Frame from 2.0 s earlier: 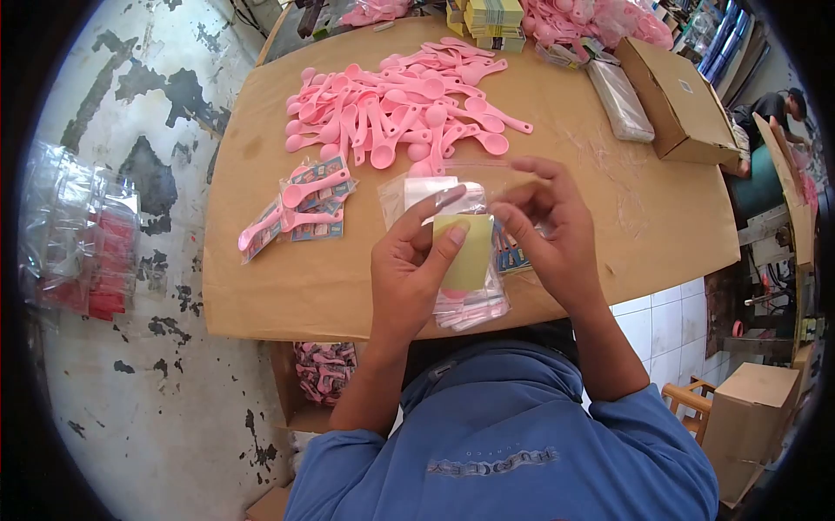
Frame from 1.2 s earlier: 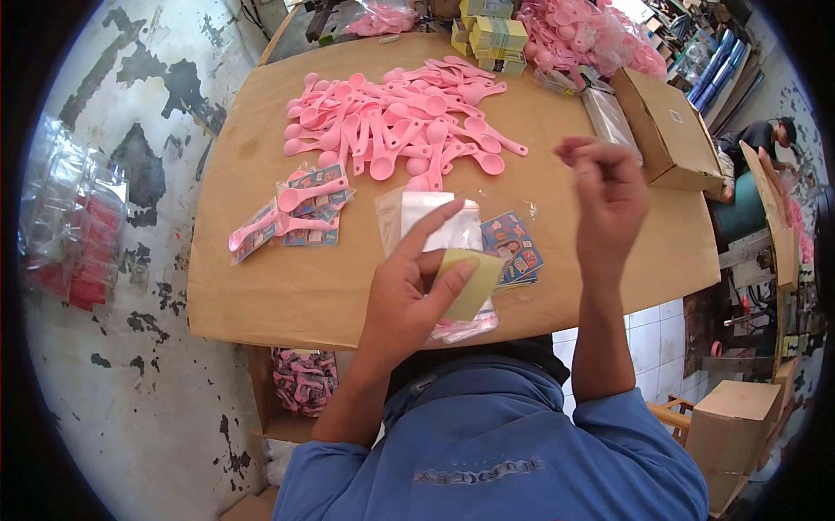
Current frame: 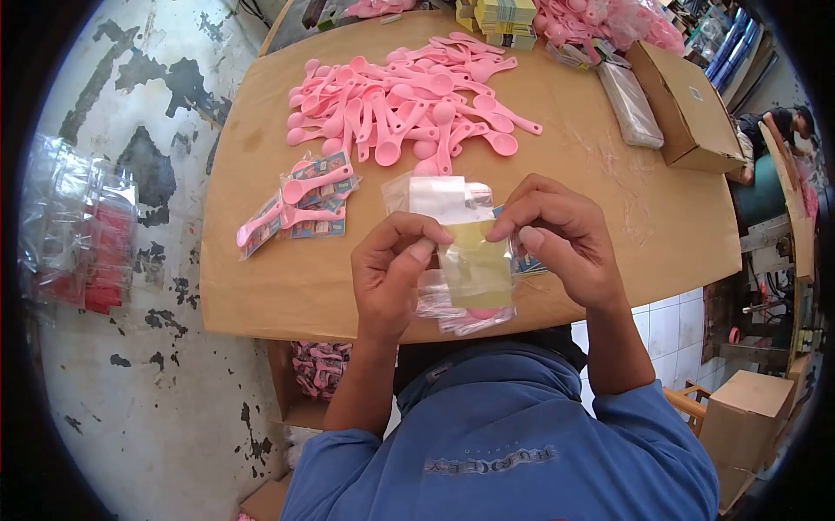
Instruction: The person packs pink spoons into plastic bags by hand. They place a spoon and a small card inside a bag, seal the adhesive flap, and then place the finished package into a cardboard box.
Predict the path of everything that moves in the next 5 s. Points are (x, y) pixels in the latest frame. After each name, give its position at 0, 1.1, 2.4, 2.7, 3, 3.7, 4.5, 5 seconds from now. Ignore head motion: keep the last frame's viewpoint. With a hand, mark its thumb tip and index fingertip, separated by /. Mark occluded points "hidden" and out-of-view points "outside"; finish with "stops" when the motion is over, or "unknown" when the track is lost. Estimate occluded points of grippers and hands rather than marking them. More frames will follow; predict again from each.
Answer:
bagged pink spoon with card: (478, 270) (321, 180) (310, 181) stops
blue printed card with yellow back: (524, 258) (523, 229) (434, 308) (451, 326) (500, 276) (526, 259) (490, 227) (474, 204)
clear plastic bag: hidden (400, 223) (384, 214) (394, 217) (407, 229) (396, 232) (446, 207) (476, 205)
left hand: (432, 246)/(430, 231) (333, 236)/(329, 204) (400, 255)/(392, 251) (402, 258)/(393, 258) (420, 265)/(413, 266) (408, 249)/(400, 232) (463, 217)/(448, 197) (492, 220)/(473, 188)
right hand: (516, 237)/(507, 242) (531, 237)/(552, 224) (457, 320)/(456, 309) (476, 337)/(477, 326) (514, 294)/(514, 289) (539, 277)/(535, 263) (523, 241)/(521, 233) (521, 219)/(521, 198)

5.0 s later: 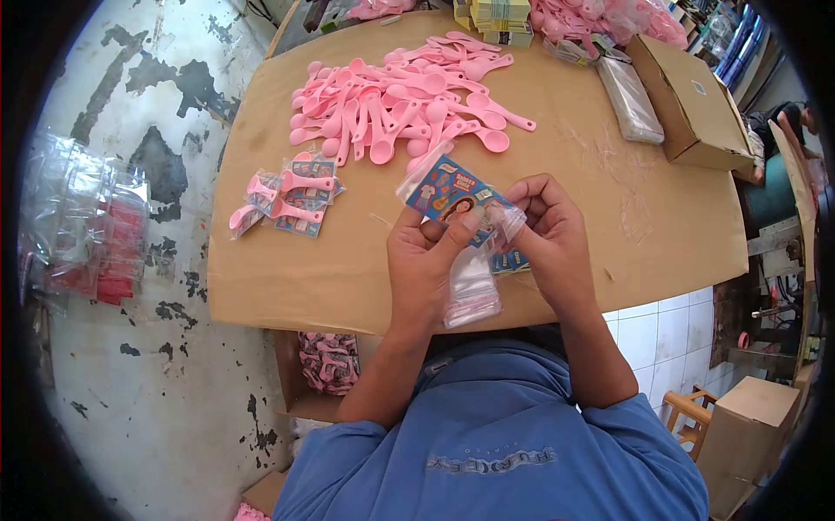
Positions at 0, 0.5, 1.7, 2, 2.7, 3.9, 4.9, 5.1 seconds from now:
blue printed card with yellow back: (453, 199) (441, 229) (333, 223) (308, 209) (353, 205) (400, 215) (459, 224) (492, 223)
clear plastic bag: (459, 201) (448, 228) (340, 226) (319, 211) (359, 207) (408, 219) (469, 234) (492, 224)
pink plastic spoon: (498, 111) (498, 111) (498, 107) (512, 140) (425, 235) (392, 212) (447, 207) (508, 183)
left hand: (470, 215)/(454, 184) (432, 198)/(396, 136) (295, 207)/(307, 172) (261, 203)/(277, 167) (307, 194)/(325, 155) (353, 195)/(384, 155) (424, 177)/(468, 157) (415, 182)/(434, 148)
right hand: (500, 213)/(502, 193) (483, 237)/(484, 232) (517, 116)/(522, 108) (539, 159)/(544, 150) (488, 236)/(479, 223) (454, 241)/(470, 217) (482, 239)/(461, 207) (509, 227)/(501, 179)

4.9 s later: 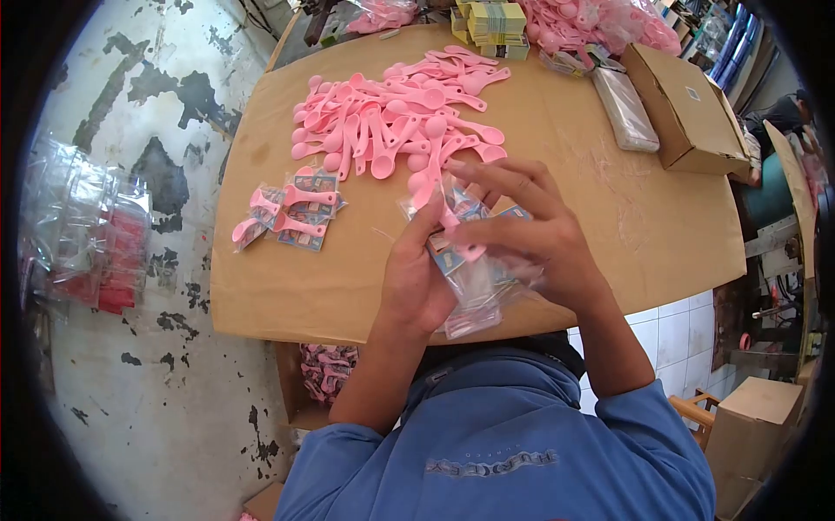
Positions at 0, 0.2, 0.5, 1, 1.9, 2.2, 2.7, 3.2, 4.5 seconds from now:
blue printed card with yellow back: (459, 238) (492, 237) (473, 250) (482, 277) (466, 251) (466, 259) (483, 271) (345, 244) (288, 208)
clear plastic bag: (470, 247) (492, 237) (469, 237) (480, 266) (466, 248) (466, 252) (483, 271) (351, 236) (285, 205)
pink plastic spoon: (447, 221) (506, 198) hidden hidden hidden hidden hidden (364, 231) (281, 204)
blue printed card with yellow back: (498, 257) (498, 257) (498, 257) (498, 257) (498, 257) (498, 257) (498, 257) (498, 257) (448, 263)
clear plastic bag: hidden hidden hidden hidden hidden hidden hidden (438, 261) (405, 235)
left hand: (425, 192)/(467, 172) (417, 197)/(434, 164) (468, 220)/(459, 180) (485, 249)/(466, 186) (440, 225)/(447, 199) (432, 232)/(435, 213) (440, 263)/(445, 242) (361, 242)/(358, 213) (406, 246)/(409, 248)
right hand: (482, 252)/(462, 222) (508, 240)/(500, 194) (501, 220)/(511, 164) (495, 197)/(494, 176) (480, 225)/(477, 216) (490, 223)/(483, 215) (506, 238)/(498, 228) (536, 213)/(535, 190) (473, 265)/(471, 262)

